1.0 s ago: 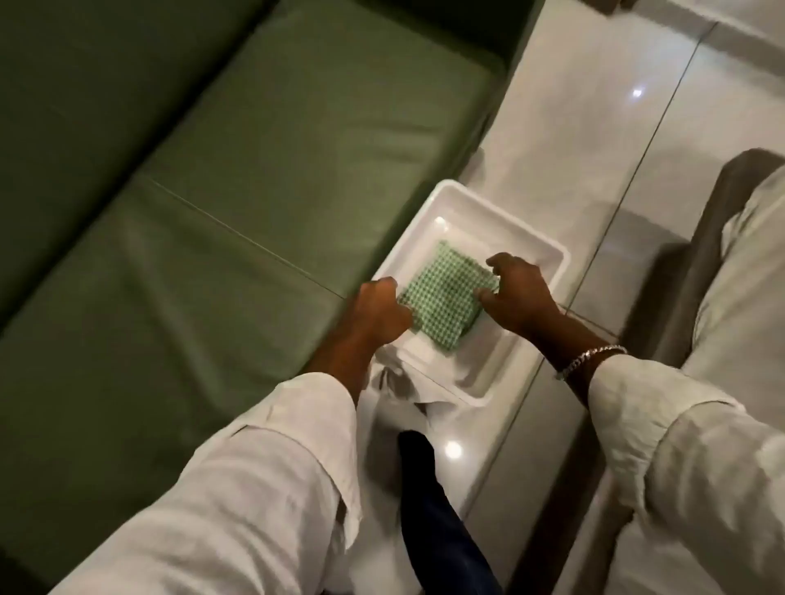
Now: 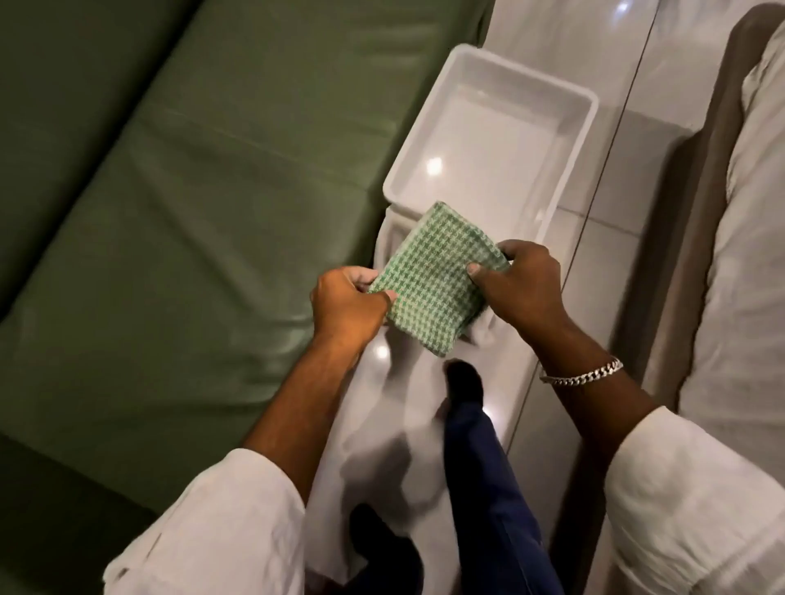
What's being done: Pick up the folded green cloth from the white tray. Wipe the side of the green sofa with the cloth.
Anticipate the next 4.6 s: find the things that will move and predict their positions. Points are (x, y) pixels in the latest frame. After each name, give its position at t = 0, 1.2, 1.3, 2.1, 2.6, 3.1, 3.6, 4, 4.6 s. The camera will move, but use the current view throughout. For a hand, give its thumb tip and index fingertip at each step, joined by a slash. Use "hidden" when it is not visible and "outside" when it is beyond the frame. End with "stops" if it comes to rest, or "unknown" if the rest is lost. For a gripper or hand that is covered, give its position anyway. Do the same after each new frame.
green checkered cloth: (439, 278) (300, 432) (298, 432) (301, 443) (308, 435) (322, 422) (327, 403) (340, 373) (337, 383)
left hand: (391, 294)/(389, 282) (279, 479)/(285, 455) (278, 463)/(279, 429) (298, 434)/(280, 393) (303, 431)/(286, 387) (320, 405)/(308, 358) (332, 382)/(324, 335) (342, 365)/(339, 317) (346, 360)/(341, 315)
right hand: (472, 263)/(478, 265) (311, 418)/(324, 404) (316, 408)/(328, 396) (307, 418)/(323, 407) (310, 409)/(327, 394) (325, 399)/(335, 382) (319, 385)/(336, 365) (340, 353)/(355, 338) (333, 362)/(352, 348)

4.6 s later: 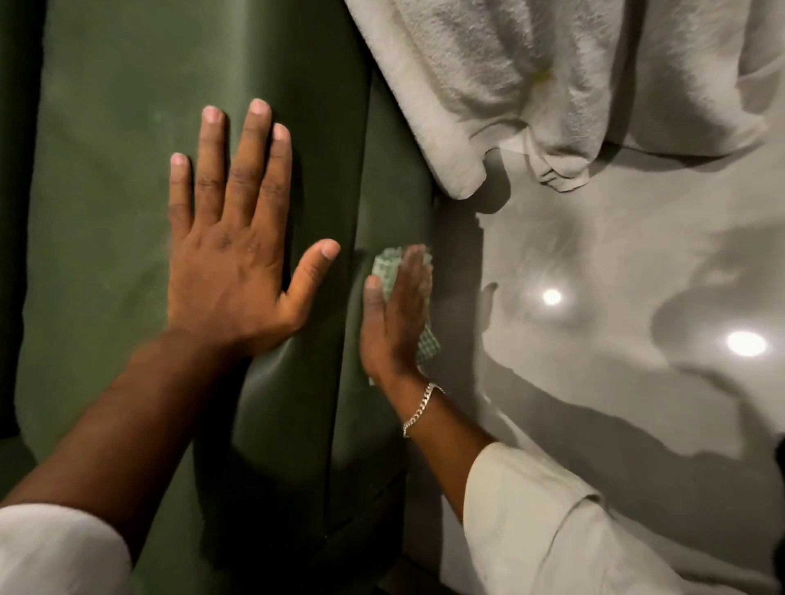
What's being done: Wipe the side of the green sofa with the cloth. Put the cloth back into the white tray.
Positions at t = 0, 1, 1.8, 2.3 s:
green checkered cloth: (402, 313) (381, 385) outside hidden
left hand: (333, 233)/(275, 127) (296, 389)/(208, 294) unknown
right hand: (376, 276)/(415, 247) (363, 352)/(399, 322) outside unknown

